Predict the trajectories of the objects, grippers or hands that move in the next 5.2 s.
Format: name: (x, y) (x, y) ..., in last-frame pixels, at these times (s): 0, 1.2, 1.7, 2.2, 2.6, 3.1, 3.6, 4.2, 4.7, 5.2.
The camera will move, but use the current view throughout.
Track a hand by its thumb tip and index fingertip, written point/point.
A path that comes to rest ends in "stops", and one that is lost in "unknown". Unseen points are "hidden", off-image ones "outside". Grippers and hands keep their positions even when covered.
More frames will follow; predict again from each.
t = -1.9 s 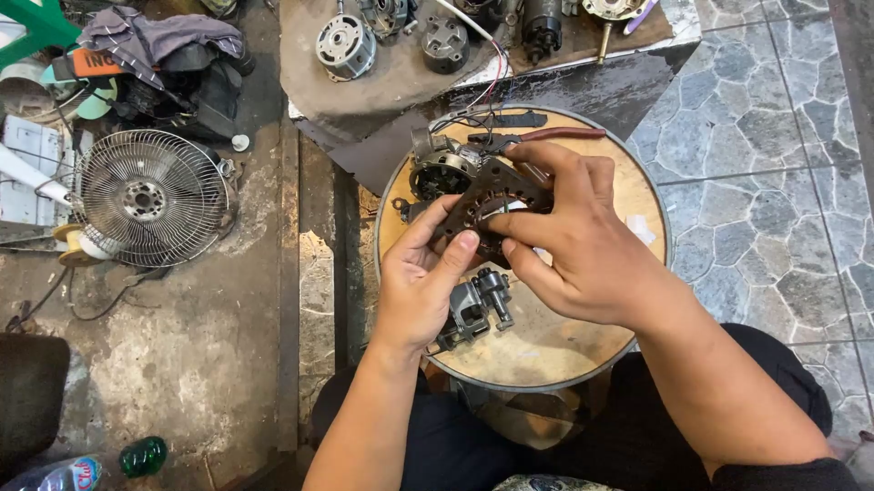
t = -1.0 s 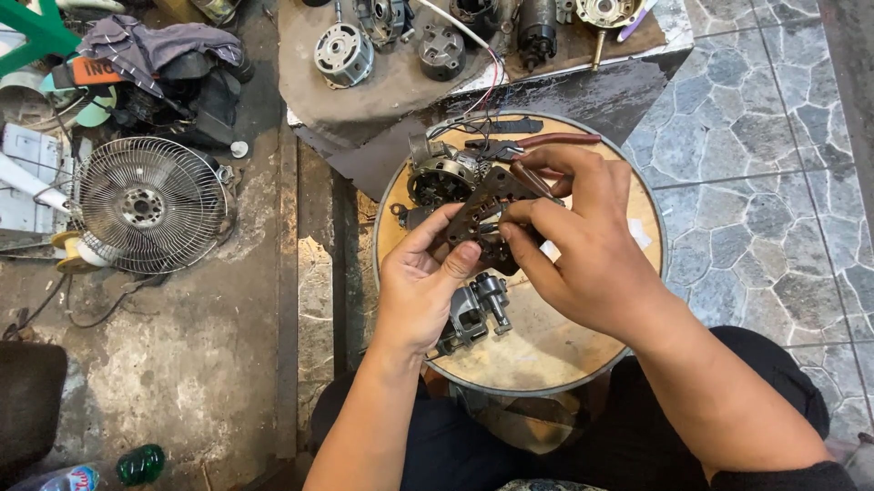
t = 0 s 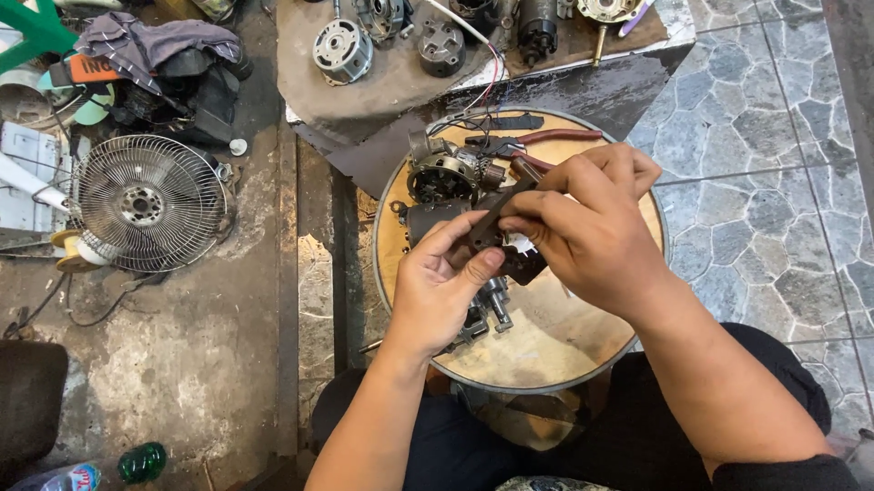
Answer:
dark square motor stator core: (513, 230) (504, 214) (505, 216) (523, 238) (526, 237) (529, 251) (508, 236) (502, 231) (498, 224) (500, 220)
left hand: (498, 256)/(488, 214) (476, 246)/(464, 207) (493, 252)/(480, 212) (493, 260)/(488, 218) (498, 263)/(494, 226) (502, 269)/(498, 239) (479, 250)/(478, 223) (472, 247)/(470, 221) (466, 247)/(463, 213) (466, 246)/(459, 200)
right hand: (502, 218)/(512, 211) (507, 241)/(508, 230) (505, 244)/(500, 230) (504, 220)/(526, 174) (503, 235)/(529, 188) (502, 258)/(515, 197) (524, 240)/(507, 230) (509, 233)/(485, 228) (506, 250)/(484, 223) (511, 244)/(484, 231)

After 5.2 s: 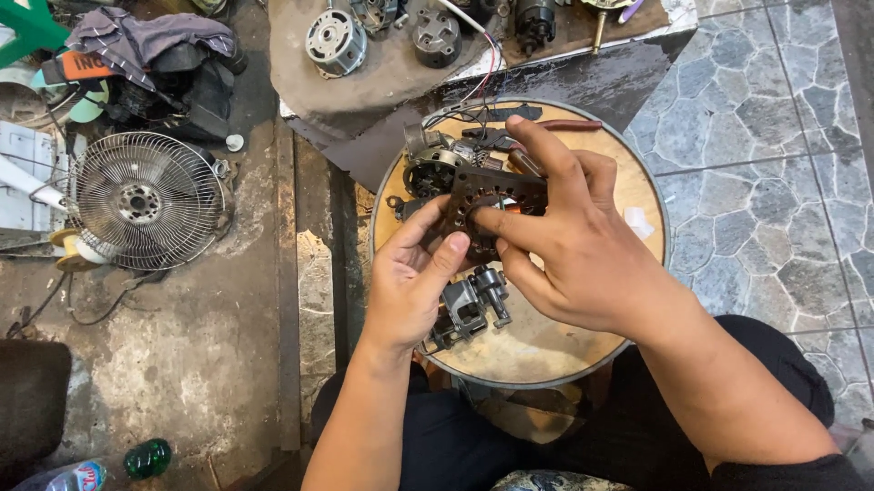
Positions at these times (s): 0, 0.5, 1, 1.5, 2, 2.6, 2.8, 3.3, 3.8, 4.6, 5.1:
dark square motor stator core: (496, 215) (496, 216) (499, 213) (500, 216) (521, 227) (522, 230) (523, 230) (525, 239) (518, 247) (493, 222) (489, 217)
left hand: (461, 242)/(455, 196) (466, 243)/(459, 198) (469, 244)/(456, 200) (479, 249)/(465, 201) (493, 256)/(482, 209) (492, 254)/(491, 214) (493, 256)/(489, 218) (499, 266)/(491, 218) (497, 261)/(491, 233) (464, 245)/(458, 211) (463, 243)/(451, 206)
right hand: (507, 240)/(480, 227) (506, 232)/(486, 233) (498, 225)/(498, 226) (490, 239)/(487, 238) (496, 211)/(491, 209) (495, 205)/(506, 199) (495, 208)/(515, 184) (501, 226)/(501, 192) (494, 242)/(492, 213) (510, 233)/(488, 233) (506, 235)/(482, 227)

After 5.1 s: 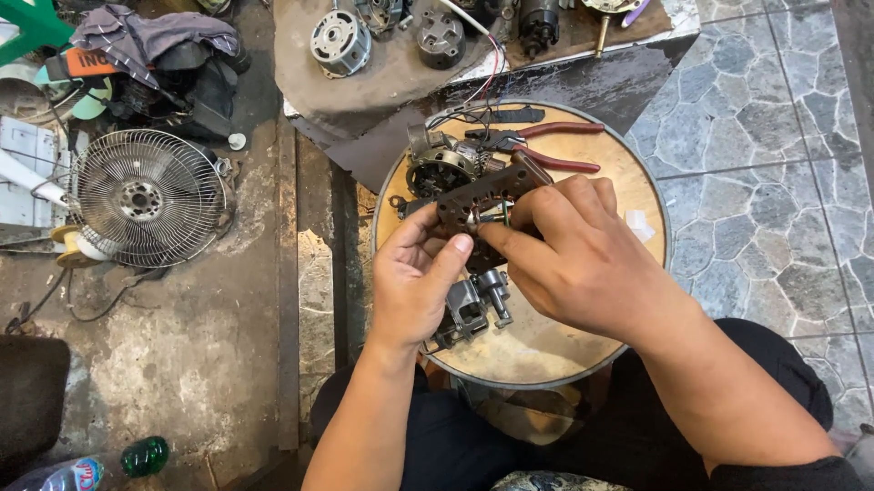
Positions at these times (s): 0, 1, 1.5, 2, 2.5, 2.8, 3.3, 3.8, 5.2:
dark square motor stator core: (493, 217) (495, 213) (497, 210) (499, 211) (494, 207) (496, 208) (503, 211) (512, 223) (513, 234)
left hand: (466, 242)/(455, 205) (468, 241)/(461, 196) (467, 237)/(466, 197) (470, 237)/(463, 193) (467, 234)/(456, 192) (469, 236)/(459, 192) (475, 237)/(462, 196) (485, 249)/(481, 205) (490, 254)/(481, 220)
right hand: (510, 234)/(486, 226) (507, 233)/(487, 223) (508, 232)/(489, 223) (509, 232)/(493, 232) (502, 227)/(502, 224) (499, 229)/(502, 223) (495, 241)/(495, 234) (497, 217)/(508, 199) (496, 229)/(510, 171)

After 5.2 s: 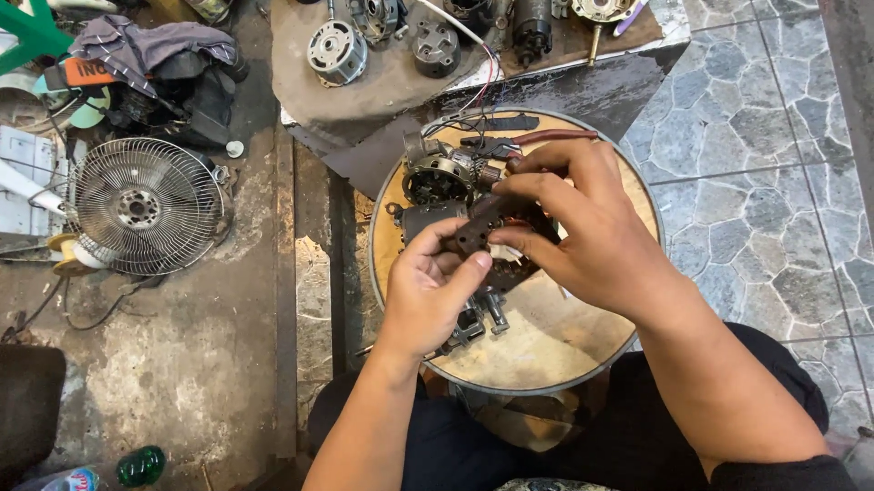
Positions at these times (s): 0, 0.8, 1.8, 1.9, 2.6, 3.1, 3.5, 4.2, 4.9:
dark square motor stator core: (508, 241) (489, 223) (485, 219) (486, 220) (492, 218) (489, 216) (491, 218) (512, 240) (516, 254)
left hand: (486, 261)/(477, 227) (464, 248)/(457, 213) (461, 249)/(453, 207) (463, 249)/(454, 208) (467, 246)/(460, 205) (466, 242)/(456, 202) (472, 247)/(459, 206) (484, 260)/(482, 218) (492, 271)/(489, 230)
right hand: (491, 237)/(504, 180) (500, 233)/(485, 227) (507, 247)/(475, 228) (504, 244)/(478, 231) (499, 236)/(489, 231) (491, 241)/(492, 241) (489, 251)/(485, 244) (494, 227)/(510, 210) (492, 254)/(492, 213)

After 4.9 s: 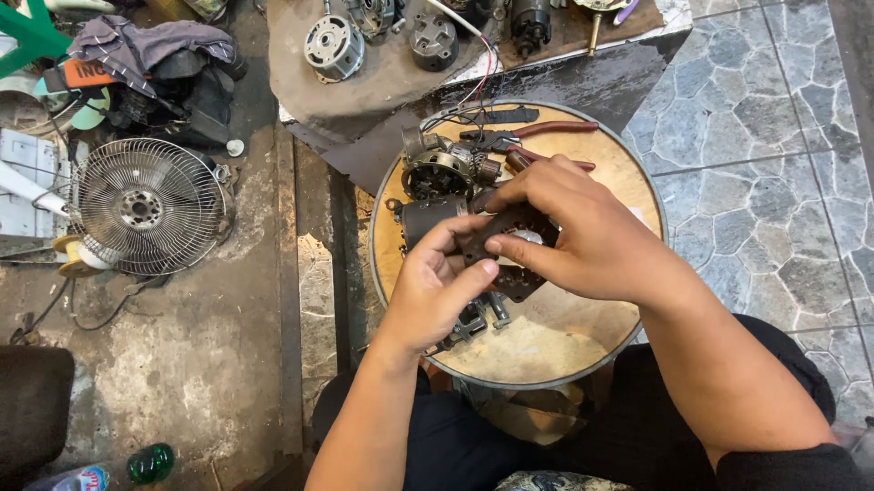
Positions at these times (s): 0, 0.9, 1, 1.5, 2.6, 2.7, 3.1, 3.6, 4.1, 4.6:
dark square motor stator core: (516, 248) (486, 226) (483, 227) (477, 220) (486, 221) (486, 221) (484, 217) (484, 215) (489, 217) (509, 238)
left hand: (492, 266)/(489, 224) (467, 244)/(462, 214) (467, 244)/(461, 216) (459, 242)/(456, 205) (464, 244)/(468, 203) (463, 244)/(465, 201) (459, 243)/(455, 199) (462, 241)/(456, 200) (471, 242)/(460, 202) (487, 254)/(482, 217)
right hand: (492, 248)/(492, 207) (508, 228)/(486, 229) (503, 228)/(482, 227) (493, 250)/(467, 221) (499, 249)/(485, 240) (498, 249)/(484, 240) (497, 235)/(489, 212) (495, 235)/(500, 231) (486, 245)/(478, 237) (491, 220)/(501, 206)

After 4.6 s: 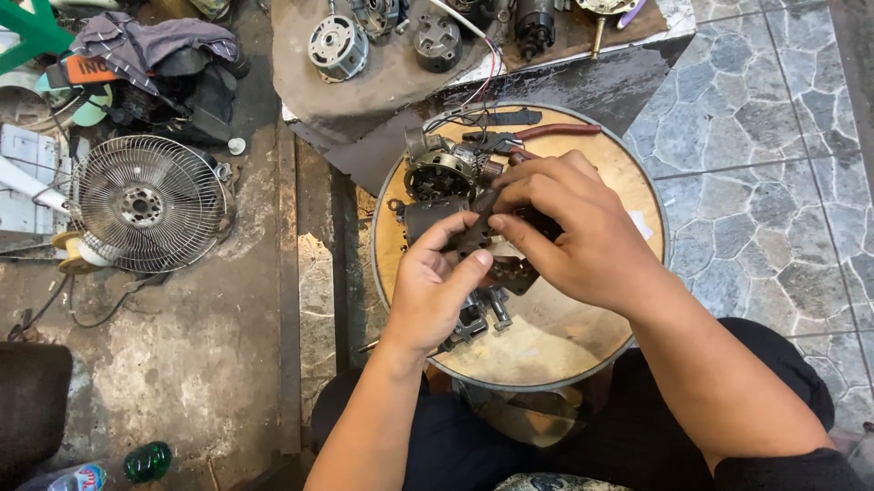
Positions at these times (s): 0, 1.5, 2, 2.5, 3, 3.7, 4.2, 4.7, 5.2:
dark square motor stator core: (511, 240) (512, 237) (517, 243) (500, 229) (499, 228) (496, 222) stops
left hand: (489, 255)/(484, 219) (485, 259)/(475, 221) (498, 264)/(485, 239) (475, 250)/(470, 220) (475, 250)/(470, 218) (464, 243)/(459, 210) (463, 242)/(461, 202) stops
right hand: (493, 221)/(504, 207) (491, 236)/(499, 222) (497, 251)/(502, 236) (506, 229)/(498, 220) (506, 228)/(493, 228) (514, 245)/(481, 226) (506, 239)/(489, 241) (501, 236)/(494, 238) (495, 233)/(500, 230)

